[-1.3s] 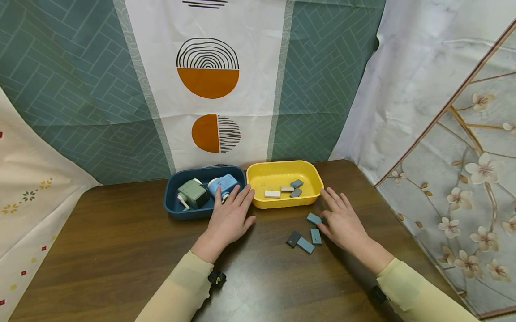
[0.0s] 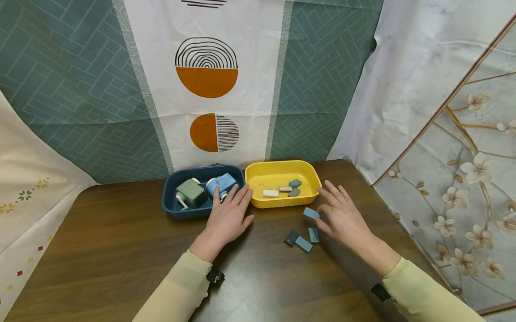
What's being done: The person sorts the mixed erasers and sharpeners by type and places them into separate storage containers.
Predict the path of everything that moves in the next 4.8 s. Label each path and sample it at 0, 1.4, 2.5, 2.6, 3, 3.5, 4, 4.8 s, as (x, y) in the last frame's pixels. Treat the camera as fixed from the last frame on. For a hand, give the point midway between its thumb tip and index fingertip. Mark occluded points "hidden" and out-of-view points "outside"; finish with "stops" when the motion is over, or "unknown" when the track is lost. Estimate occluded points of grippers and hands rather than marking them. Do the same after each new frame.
blue-gray eraser: (311, 214) (297, 195) (285, 187) (285, 186) (281, 183) (278, 181) (276, 180) (272, 179)
right hand: (316, 217) (302, 199) (289, 190) (288, 190) (285, 186) (281, 185) (280, 183) (275, 182)

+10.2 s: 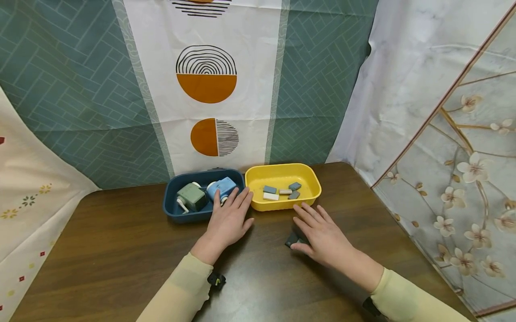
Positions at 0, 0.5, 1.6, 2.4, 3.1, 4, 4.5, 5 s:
dark charcoal eraser: (292, 240) (292, 240) (292, 240) (293, 239) (293, 234) (292, 220) (290, 211) (290, 202)
right hand: (291, 233) (292, 238) (293, 244) (292, 242) (293, 236) (293, 224) (290, 215) (291, 207)

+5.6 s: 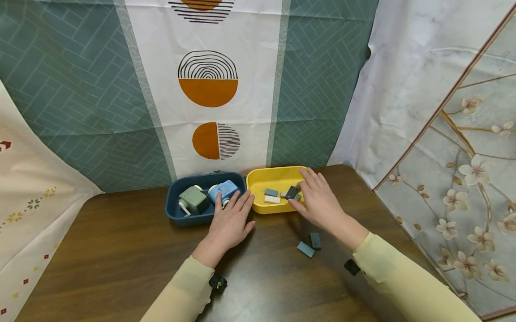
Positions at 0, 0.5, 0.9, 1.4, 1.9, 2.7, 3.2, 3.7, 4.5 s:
dark charcoal eraser: (292, 192) (290, 186) (288, 183) (288, 182) (287, 181) (287, 179) (286, 180) (285, 180) (285, 190)
right hand: (293, 197) (291, 190) (289, 188) (287, 186) (287, 183) stops

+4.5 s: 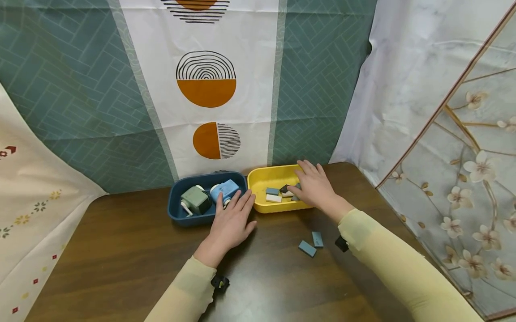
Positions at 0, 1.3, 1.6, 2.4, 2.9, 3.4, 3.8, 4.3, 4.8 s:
right hand: (290, 180) (302, 196) (307, 202) (312, 218) (314, 226) (316, 232) (315, 236) (316, 238) (316, 240)

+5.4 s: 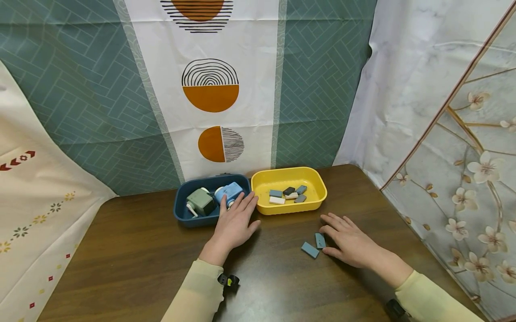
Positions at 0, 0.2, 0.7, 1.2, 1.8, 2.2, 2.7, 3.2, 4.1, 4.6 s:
blue-gray eraser: (321, 241) (321, 241) (321, 238) (321, 236) (321, 232) (320, 225) (314, 217) (308, 208) (299, 196) (295, 194)
right hand: (320, 242) (320, 242) (321, 242) (321, 240) (321, 234) (321, 228) (315, 221) (310, 212) (299, 200) (295, 196)

